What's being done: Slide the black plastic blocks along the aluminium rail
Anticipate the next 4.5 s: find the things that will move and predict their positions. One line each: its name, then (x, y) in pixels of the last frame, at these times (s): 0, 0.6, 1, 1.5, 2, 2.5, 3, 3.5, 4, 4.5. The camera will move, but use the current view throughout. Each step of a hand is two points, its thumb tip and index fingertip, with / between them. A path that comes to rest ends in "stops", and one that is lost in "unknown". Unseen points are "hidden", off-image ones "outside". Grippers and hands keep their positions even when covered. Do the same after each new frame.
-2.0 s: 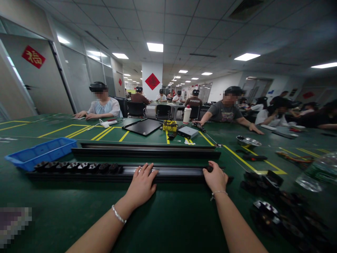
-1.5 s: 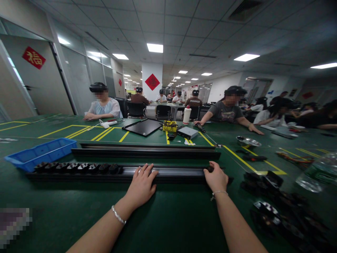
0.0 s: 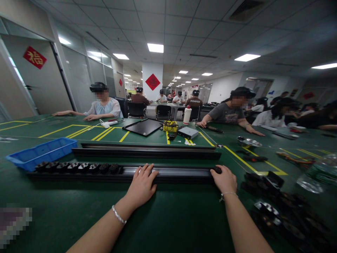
black plastic block: (217, 170) (222, 170) (222, 170) (224, 170) (227, 170) (229, 170) (230, 171) (232, 171) (241, 175) (244, 177)
right hand: (213, 169)/(216, 167) (216, 169)/(221, 166) (217, 169)/(222, 166) (219, 169)/(223, 166) (222, 169)/(227, 167) (223, 169)/(228, 168) (225, 170)/(229, 169) (226, 170)/(230, 169) (234, 173)/(239, 173) (236, 180)/(241, 175)

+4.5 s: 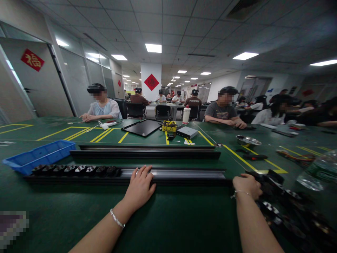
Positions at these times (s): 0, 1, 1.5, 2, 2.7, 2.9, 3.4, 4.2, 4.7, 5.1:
left hand: (153, 184)/(154, 179) (141, 169)/(141, 164) (131, 169)/(131, 162) (129, 169)/(128, 164) (125, 168)/(122, 162) (125, 168)/(122, 163) (123, 170)/(114, 162) (119, 176)/(118, 166) stops
right hand: (236, 179)/(241, 174) (204, 168)/(201, 166) stops

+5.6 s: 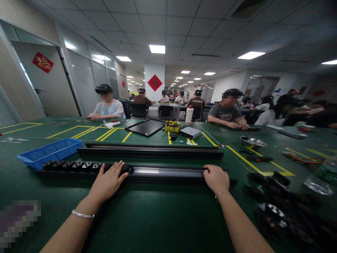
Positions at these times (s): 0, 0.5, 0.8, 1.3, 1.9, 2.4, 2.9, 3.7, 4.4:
black plastic block: (127, 169) (128, 169) (128, 168) (129, 169) (131, 169) (132, 169) stops
left hand: (125, 174)/(124, 163) (129, 174)/(124, 164) (129, 174)/(124, 164) (130, 174)/(125, 164) (130, 174)/(127, 164) (130, 174)/(129, 164) (130, 174)/(130, 165) (132, 177)/(130, 167) (133, 179)/(131, 167)

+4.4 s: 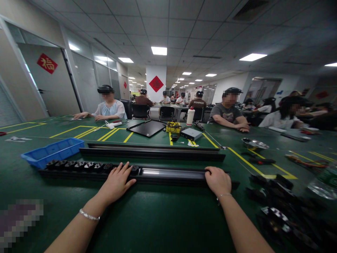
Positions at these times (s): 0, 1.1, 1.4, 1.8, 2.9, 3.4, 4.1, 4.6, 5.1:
black plastic block: (136, 170) (139, 170) (139, 170) (140, 170) (141, 170) (143, 170) (145, 170) stops

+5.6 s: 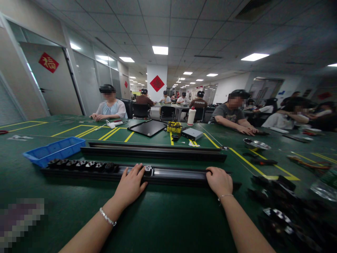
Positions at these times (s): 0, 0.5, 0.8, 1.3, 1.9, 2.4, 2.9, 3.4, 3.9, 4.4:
black plastic block: (148, 170) (150, 170) (151, 170) (151, 170) (151, 170) (152, 170) (151, 170) (152, 170) (154, 170) (155, 170)
left hand: (144, 181)/(146, 167) (145, 181)/(147, 168) (146, 182)/(147, 168) (147, 182)/(149, 168) (147, 182)/(149, 168) (151, 183)/(149, 169) (149, 186)/(149, 168) (149, 186)/(150, 168) (150, 186)/(151, 168) (152, 186)/(152, 168)

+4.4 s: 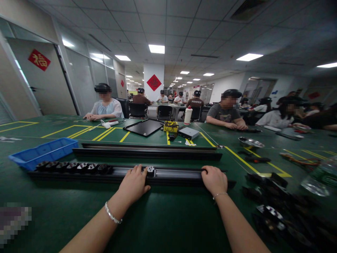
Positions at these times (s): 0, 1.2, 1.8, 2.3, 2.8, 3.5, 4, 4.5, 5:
black plastic block: (151, 171) (155, 171) (156, 171) (157, 171) (157, 171) (159, 171) (160, 172) stops
left hand: (148, 186)/(147, 168) (153, 185)/(151, 169) (154, 184)/(153, 169) (154, 184)/(154, 169) (154, 183)/(153, 172) (154, 184)/(155, 173) (155, 184)/(157, 172) stops

